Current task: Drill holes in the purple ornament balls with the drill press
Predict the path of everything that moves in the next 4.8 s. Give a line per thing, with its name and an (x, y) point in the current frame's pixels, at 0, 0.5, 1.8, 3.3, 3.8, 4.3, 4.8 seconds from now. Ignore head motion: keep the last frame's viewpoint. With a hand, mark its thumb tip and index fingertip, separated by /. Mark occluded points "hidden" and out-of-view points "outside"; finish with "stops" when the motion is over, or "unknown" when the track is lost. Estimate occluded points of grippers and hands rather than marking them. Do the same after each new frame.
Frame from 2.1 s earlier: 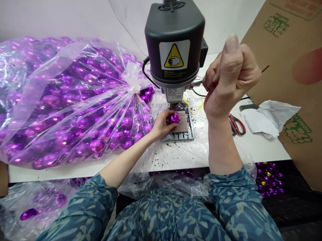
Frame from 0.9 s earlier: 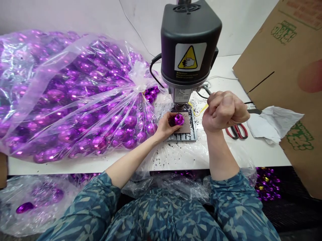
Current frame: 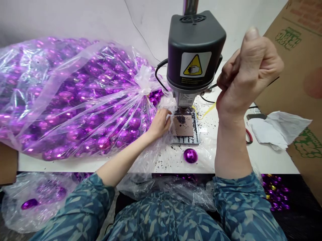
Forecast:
drill press feed lever: (215, 86) (217, 86) (216, 89) (210, 98) (213, 89) stops
purple ornament ball: hidden hidden (184, 123) (182, 123) (181, 138) (200, 185) hidden
right hand: (257, 30)/(240, 72) (279, 29)/(239, 73) (286, 44)/(238, 77) (223, 111)/(225, 123) (275, 45)/(238, 84) (272, 49)/(237, 85) (264, 52)/(236, 84)

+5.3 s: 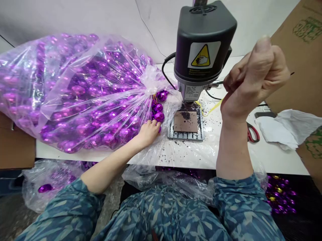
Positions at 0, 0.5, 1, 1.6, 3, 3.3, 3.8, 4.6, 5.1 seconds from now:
drill press feed lever: (220, 83) (220, 83) (220, 84) (221, 84) (218, 86) (218, 88) (217, 92) (227, 72) (226, 71)
purple ornament ball: (157, 127) (176, 121) (175, 121) (177, 119) (186, 119) (186, 119) (188, 119) (181, 119) (169, 123)
left hand: (158, 130)/(160, 125) (171, 113)/(177, 113) (174, 114)/(177, 117) (180, 120)/(176, 112) (191, 125)/(185, 114) (191, 124)/(185, 114) (192, 124)/(186, 114) (183, 124)/(179, 114) (173, 132)/(163, 119)
right hand: (271, 39)/(243, 79) (269, 44)/(242, 81) (267, 47)/(242, 83) (273, 48)/(243, 84) (258, 69)/(238, 103) (247, 84)/(234, 108) (232, 103)/(229, 116) (256, 7)/(255, 38) (262, 1)/(253, 38)

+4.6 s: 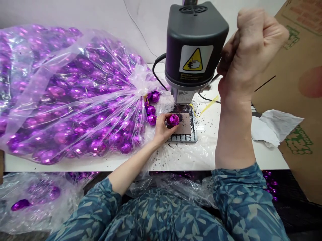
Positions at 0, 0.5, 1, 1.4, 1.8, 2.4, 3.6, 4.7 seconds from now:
drill press feed lever: (217, 75) (216, 74) (216, 74) (216, 74) (217, 74) (217, 70) (218, 74) (209, 90)
purple ornament ball: (173, 120) (161, 127) (162, 135) (162, 137) (180, 186) hidden hidden hidden
purple ornament ball: (151, 120) (151, 120) (151, 120) (151, 120) (151, 120) (152, 115) (175, 118) (178, 120)
left hand: (176, 126)/(171, 116) (165, 135)/(155, 122) (165, 144)/(157, 141) (164, 146)/(159, 145) (176, 191)/(182, 190) (157, 121)/(159, 116) (177, 121)/(174, 112) (182, 127)/(178, 116)
right hand: (244, 11)/(244, 43) (250, 5)/(242, 43) outside/(239, 45) (246, 5)/(237, 45) outside/(235, 46) (246, 8)/(237, 44) (257, 3)/(243, 45) (246, 68)/(232, 101)

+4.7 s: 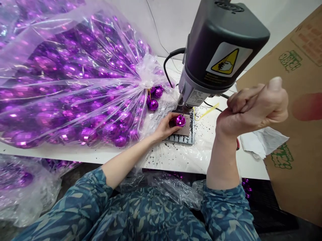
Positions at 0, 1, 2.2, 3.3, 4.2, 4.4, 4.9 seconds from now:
drill press feed lever: (225, 96) (221, 101) (230, 91) (231, 93) (226, 98) (225, 100) (222, 101)
purple ornament ball: (153, 105) (153, 105) (153, 101) (177, 118) (180, 121) stops
left hand: (182, 128)/(180, 116) (182, 128)/(180, 116) (156, 111)/(162, 107) (179, 124)/(177, 112) (182, 128)/(179, 116) stops
right hand: (271, 82)/(247, 112) (244, 116)/(236, 127) (289, 51)/(262, 89) (298, 61)/(255, 93) (279, 91)/(241, 120) (271, 99)/(242, 123) (242, 111)/(235, 127)

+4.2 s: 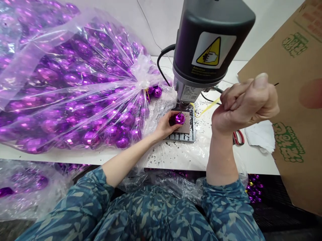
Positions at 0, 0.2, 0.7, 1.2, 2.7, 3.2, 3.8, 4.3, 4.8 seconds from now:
drill press feed lever: (218, 90) (218, 92) (217, 94) (218, 92) (223, 85) (223, 86) (222, 87) (219, 91) (217, 93)
purple ornament ball: (157, 92) (157, 92) (157, 92) (157, 92) (166, 109) (174, 115) (179, 118) stops
left hand: (182, 125)/(178, 114) (182, 125)/(179, 114) (182, 125)/(179, 114) (182, 125)/(178, 114) (166, 106)/(166, 103) (177, 119)/(173, 109) (181, 125)/(179, 113) stops
right hand: (269, 76)/(238, 112) (261, 86)/(239, 115) (236, 102)/(233, 120) (251, 85)/(233, 114) (283, 44)/(245, 87) (282, 49)/(245, 90) (284, 56)/(240, 97) (260, 85)/(237, 113) (236, 104)/(231, 119)

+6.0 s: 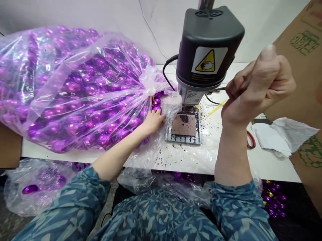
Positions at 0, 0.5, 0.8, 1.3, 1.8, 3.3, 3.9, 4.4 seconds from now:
purple ornament ball: (161, 117) (175, 120) (180, 119) (184, 122) (184, 122) (179, 146) hidden hidden
purple ornament ball: (157, 109) (157, 109) (157, 109) (157, 109) (157, 109) (157, 109) (164, 110) (177, 117)
left hand: (163, 121)/(165, 119) (179, 118)/(173, 115) (184, 122)/(176, 115) (186, 128)/(183, 117) (187, 129)/(183, 117) (180, 154)/(182, 144) (166, 115)/(167, 109) (179, 117)/(174, 112)
right hand: (271, 51)/(244, 90) (270, 54)/(245, 92) (271, 55)/(245, 91) (287, 55)/(247, 93) (273, 75)/(241, 108) (265, 45)/(250, 91) (269, 50)/(246, 92) (273, 56)/(244, 93)

